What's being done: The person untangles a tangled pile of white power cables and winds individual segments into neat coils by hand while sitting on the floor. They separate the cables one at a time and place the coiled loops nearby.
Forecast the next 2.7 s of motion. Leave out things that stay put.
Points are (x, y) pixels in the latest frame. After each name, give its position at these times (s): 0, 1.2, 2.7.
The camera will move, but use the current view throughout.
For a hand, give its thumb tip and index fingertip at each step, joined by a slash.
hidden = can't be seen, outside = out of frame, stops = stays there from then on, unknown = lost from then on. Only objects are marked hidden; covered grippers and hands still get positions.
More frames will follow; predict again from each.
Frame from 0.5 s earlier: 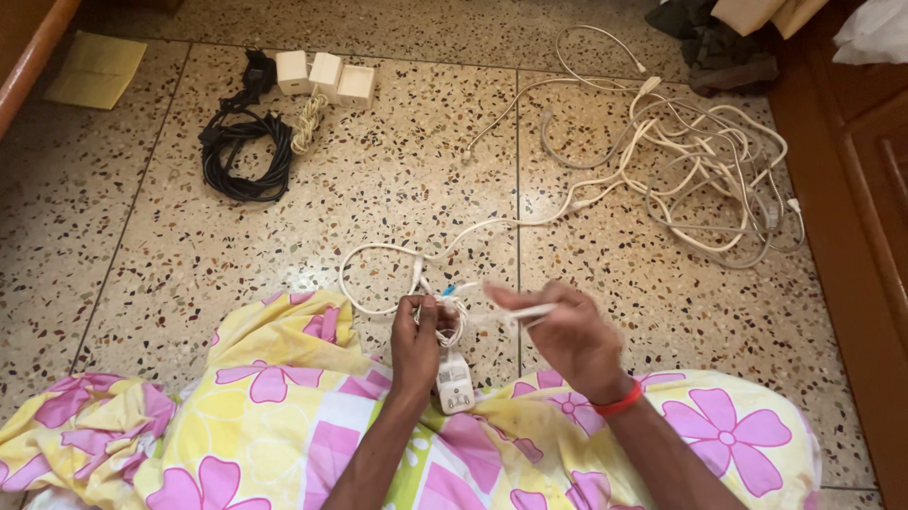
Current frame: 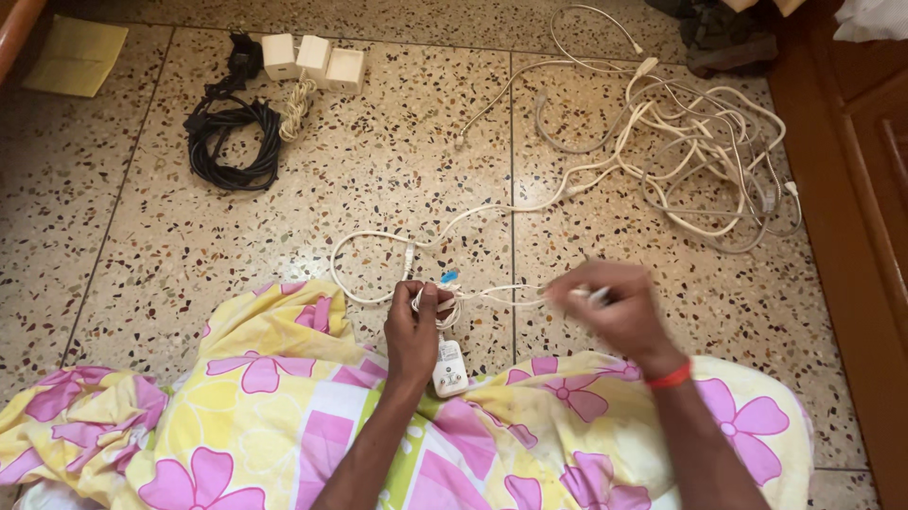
left hand: (430, 285)/(435, 293) (432, 292)/(435, 303) (457, 299)/(453, 267)
right hand: (561, 288)/(556, 285) (555, 263)/(606, 224) (483, 303)/(480, 299)

